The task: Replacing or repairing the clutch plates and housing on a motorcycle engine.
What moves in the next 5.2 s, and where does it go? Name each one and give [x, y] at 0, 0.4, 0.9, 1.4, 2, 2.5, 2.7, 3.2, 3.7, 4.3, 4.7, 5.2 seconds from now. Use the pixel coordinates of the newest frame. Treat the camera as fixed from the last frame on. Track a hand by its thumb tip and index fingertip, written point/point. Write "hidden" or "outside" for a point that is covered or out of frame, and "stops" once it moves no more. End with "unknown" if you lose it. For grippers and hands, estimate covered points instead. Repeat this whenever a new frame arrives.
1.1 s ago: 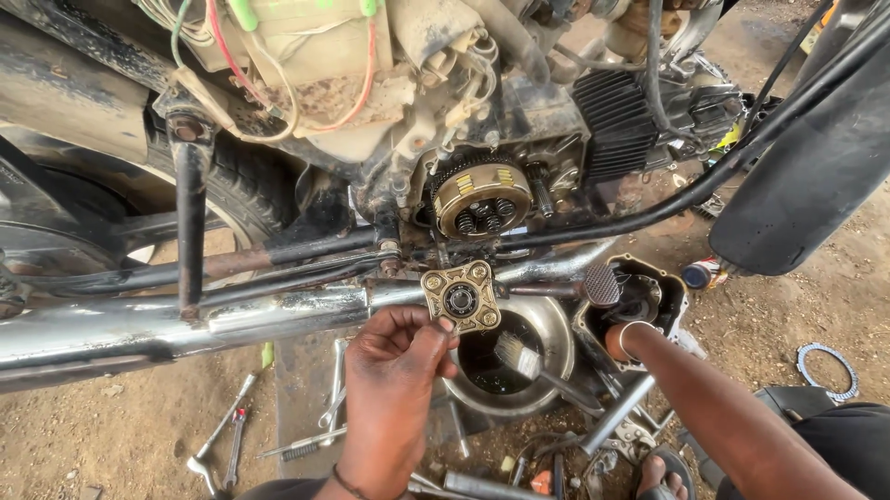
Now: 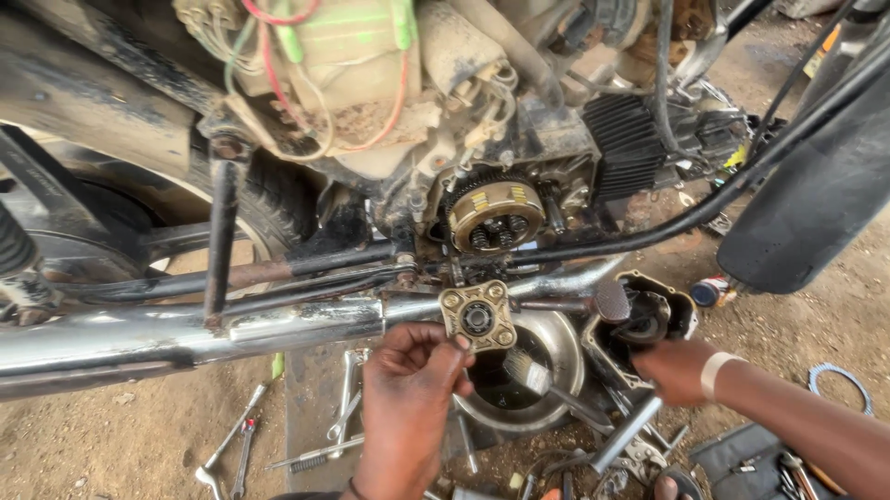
square metal clutch lifter plate with center bearing: [477, 317] [456, 301] [445, 295] [461, 294] [531, 299] [530, 277] [523, 272] [519, 269] [519, 261] [517, 259] stops
left hand: [459, 341]/[457, 341] [438, 327]/[436, 327] [426, 321]/[425, 321] [443, 320]/[443, 319] [513, 324]/[505, 318] [507, 294]/[498, 279] [500, 287]/[490, 273] [497, 279]/[487, 269] [501, 276]/[489, 269] stops
right hand: [662, 395]/[654, 380] [563, 298]/[562, 269] [507, 255]/[508, 231] [507, 244]/[533, 232] [573, 306]/[558, 275] [552, 287]/[552, 272] [544, 281]/[546, 264] [541, 276]/[543, 258] [543, 264]/[545, 249] [537, 263]/[551, 256] [537, 263]/[545, 269] [543, 258]/[536, 266]

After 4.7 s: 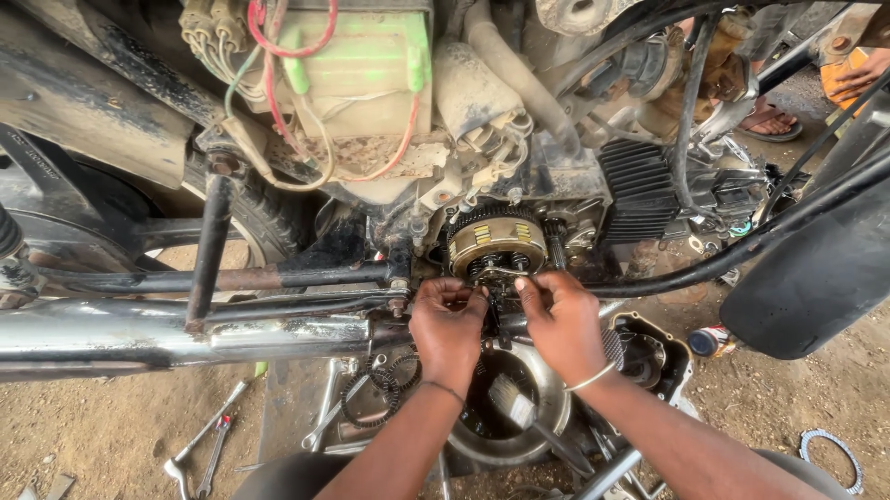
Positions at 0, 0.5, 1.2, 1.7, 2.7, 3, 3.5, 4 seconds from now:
left hand: [483, 290]/[461, 288] [482, 289]/[463, 284] [485, 293]/[466, 288] [485, 277]/[486, 291] [487, 286]/[495, 299] [488, 283]/[483, 292] [489, 290]/[484, 293] [489, 288]/[490, 295]
right hand: [519, 284]/[527, 290] [526, 279]/[517, 286] [519, 273]/[505, 288] [522, 272]/[522, 278] [527, 271]/[512, 281] [519, 274]/[524, 284] stops

